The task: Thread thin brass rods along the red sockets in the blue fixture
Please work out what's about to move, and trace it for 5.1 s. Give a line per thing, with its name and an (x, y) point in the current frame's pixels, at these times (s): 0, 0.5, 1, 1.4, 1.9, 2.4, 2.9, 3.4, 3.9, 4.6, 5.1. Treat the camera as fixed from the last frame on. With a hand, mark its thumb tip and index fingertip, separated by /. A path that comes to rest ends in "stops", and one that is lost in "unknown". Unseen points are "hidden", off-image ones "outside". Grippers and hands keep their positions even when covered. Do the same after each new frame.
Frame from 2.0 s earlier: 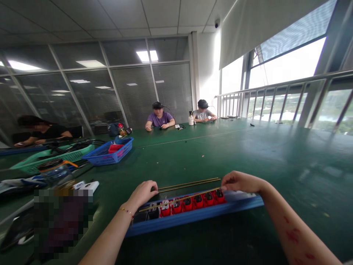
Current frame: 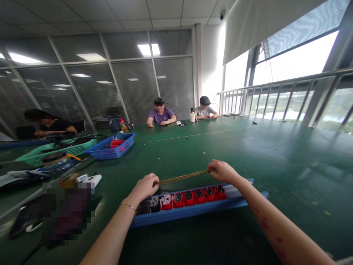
thin brass rod: (184, 176) (188, 174) (190, 179) (187, 187) (187, 192) (187, 192) (189, 191) (188, 191) (192, 183) (190, 177) (183, 180)
thin brass rod: (184, 177) (188, 175) (190, 181) (187, 188) (187, 193) (187, 193) (189, 192) (189, 193) (193, 193) (192, 192) (186, 192)
thin brass rod: (184, 178) (188, 176) (190, 182) (187, 189) (187, 193) (188, 193) (189, 193) (189, 194) (193, 193) (191, 193) (185, 196)
left hand: (157, 185)/(159, 185) (163, 176)/(163, 182) (159, 183)/(160, 187) (158, 187)/(156, 195) (159, 195)/(157, 198) (159, 196)/(158, 198) (157, 195)/(156, 198) (157, 196)/(157, 199) (157, 196)/(157, 197) (154, 195)/(150, 202) (148, 195)/(147, 201)
right hand: (214, 172)/(210, 173) (217, 173)/(211, 172) (218, 178)/(215, 174) (217, 179)/(215, 181) (217, 185)/(215, 185) (218, 186)/(215, 185) (217, 184)/(215, 185) (218, 183)/(216, 183) (226, 164)/(222, 165) (220, 167)/(219, 166) (216, 176)/(212, 175)

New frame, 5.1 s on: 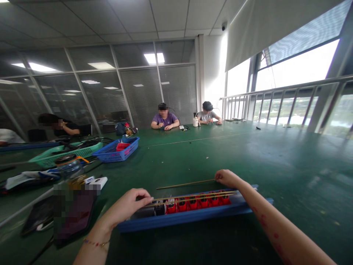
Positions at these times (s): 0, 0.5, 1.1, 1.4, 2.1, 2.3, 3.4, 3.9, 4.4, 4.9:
thin brass rod: (186, 184) (187, 186) (187, 186) (187, 186) (187, 186) (187, 186) (187, 186) (189, 186) (191, 179) (192, 191)
thin brass rod: (190, 195) (180, 175) (187, 184) (188, 185) (187, 185) (187, 185) (187, 185) (189, 186) (191, 180) (192, 192)
thin brass rod: (190, 199) (190, 199) (190, 199) (190, 199) (190, 199) (191, 199) (189, 184) (189, 187) (191, 180) (192, 193)
left hand: (154, 197)/(152, 204) (143, 174)/(144, 179) (163, 191)/(159, 193) (164, 190)/(161, 191) (162, 204)/(162, 200) (161, 201)/(161, 204) (166, 191)/(165, 192) (162, 190)/(168, 189) (163, 186)/(165, 185) (161, 189)/(161, 187)
right hand: (219, 181)/(215, 180) (219, 180)/(215, 180) (219, 181)/(214, 180) (215, 185)/(213, 182) (217, 181)/(214, 182) (218, 181)/(214, 182) (213, 185)/(211, 179) (218, 183)/(211, 183) (222, 179)/(218, 179) (225, 192)/(221, 189)

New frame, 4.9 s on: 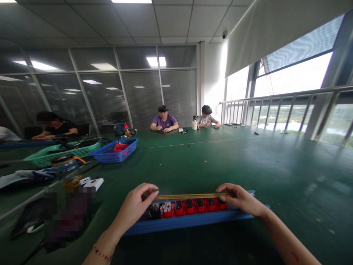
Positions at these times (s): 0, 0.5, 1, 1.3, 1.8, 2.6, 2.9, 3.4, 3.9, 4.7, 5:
thin brass rod: (189, 196) (189, 199) (189, 199) (192, 197) (204, 188) (180, 186) stops
thin brass rod: (189, 197) (190, 201) (189, 200) (192, 200) (194, 201) (188, 201) (188, 201) (188, 198) (178, 176) (183, 187) (182, 188)
left hand: (158, 192)/(158, 191) (159, 197)/(159, 203) (159, 200)/(157, 206) (159, 200)/(159, 205) (159, 199)/(159, 202) (150, 202)/(146, 211) (150, 204)/(147, 209) (150, 199)/(150, 200) (142, 187)/(143, 184) (160, 188)/(159, 191) (153, 208)/(154, 207)
right hand: (222, 197)/(219, 194) (220, 194)/(219, 194) (220, 193)/(219, 195) (223, 189)/(222, 190) (240, 172)/(236, 168) (213, 183)/(208, 183) (212, 183)/(207, 184) (213, 183)/(207, 184) (213, 181)/(208, 180) (210, 185)/(208, 185) (211, 185)/(208, 185)

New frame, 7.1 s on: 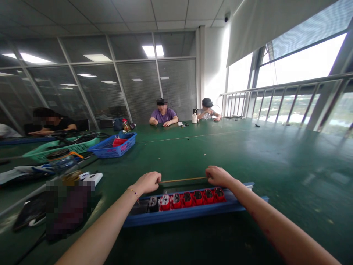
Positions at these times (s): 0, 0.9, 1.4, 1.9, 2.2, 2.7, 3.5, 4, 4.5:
thin brass rod: (184, 180) (186, 191) (186, 194) (186, 193) (184, 194) (185, 193) (187, 194) (190, 189) (199, 188)
thin brass rod: (184, 180) (186, 191) (186, 194) (186, 193) (185, 194) (186, 193) (188, 194) (193, 193) (195, 193)
thin brass rod: (184, 180) (186, 193) (186, 195) (187, 195) (185, 195) (186, 195) (188, 195) (192, 195) (194, 195)
left hand: (155, 184)/(159, 184) (154, 189)/(155, 193) (155, 193)/(153, 196) (156, 194)/(154, 198) (154, 195)/(153, 198) (156, 193)/(157, 198) (157, 194)/(156, 197) (157, 194)/(156, 194) (157, 195)/(156, 192)
right hand: (212, 178)/(208, 177) (220, 187)/(216, 186) (217, 188)/(216, 186) (217, 188)/(216, 185) (218, 187)/(215, 186) (218, 184)/(213, 187) (217, 185)/(216, 188) (227, 176)/(224, 173) (240, 171)/(238, 171)

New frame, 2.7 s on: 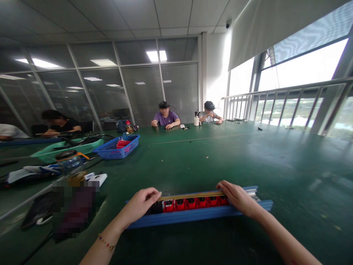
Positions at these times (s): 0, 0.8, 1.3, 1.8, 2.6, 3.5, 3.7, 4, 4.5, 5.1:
thin brass rod: (191, 194) (193, 195) (196, 190) (204, 189) (195, 179) (181, 182) stops
thin brass rod: (191, 195) (192, 195) (198, 195) (199, 195) (197, 195) (192, 195) (193, 195) (191, 190) (181, 182) (184, 183)
thin brass rod: (191, 197) (192, 197) (197, 197) (199, 197) (197, 197) (188, 197) stops
left hand: (161, 194)/(162, 199) (162, 196)/(160, 199) (162, 196)/(161, 195) (162, 196)/(161, 194) (161, 196)/(160, 198) (153, 198)/(153, 203) (153, 197)/(153, 202) (148, 184)/(149, 191) (151, 178)/(151, 186) (162, 187)/(160, 188)
right hand: (222, 187)/(217, 190) (221, 188)/(220, 191) (231, 179)/(227, 176) (244, 174)/(242, 174) (226, 169)/(224, 167) (213, 177)/(210, 177) (213, 177)/(209, 177) (213, 177)/(209, 178) (212, 172)/(209, 172) (210, 180)/(208, 180)

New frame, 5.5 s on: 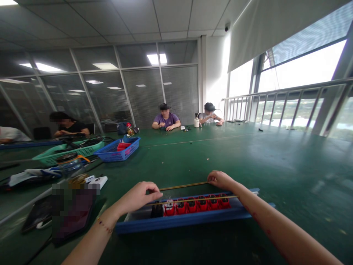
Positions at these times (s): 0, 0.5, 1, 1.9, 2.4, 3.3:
thin brass rod: (183, 186) (183, 186) (183, 186) (185, 186) (185, 180) (188, 196)
thin brass rod: (183, 185) (183, 185) (183, 185) (185, 187) (185, 181) (189, 196)
thin brass rod: (188, 201) (190, 200) (184, 186) (185, 187) (185, 182) (189, 198)
left hand: (162, 194)/(160, 199) (163, 203)/(162, 207) (154, 189)/(153, 192) (155, 191)/(161, 191) (154, 186)/(158, 183) (160, 197)/(159, 202)
right hand: (211, 182)/(209, 182) (211, 182)/(209, 182) (212, 182)/(209, 182) (214, 183)/(209, 183) (221, 178)/(216, 176) (221, 188)/(222, 191)

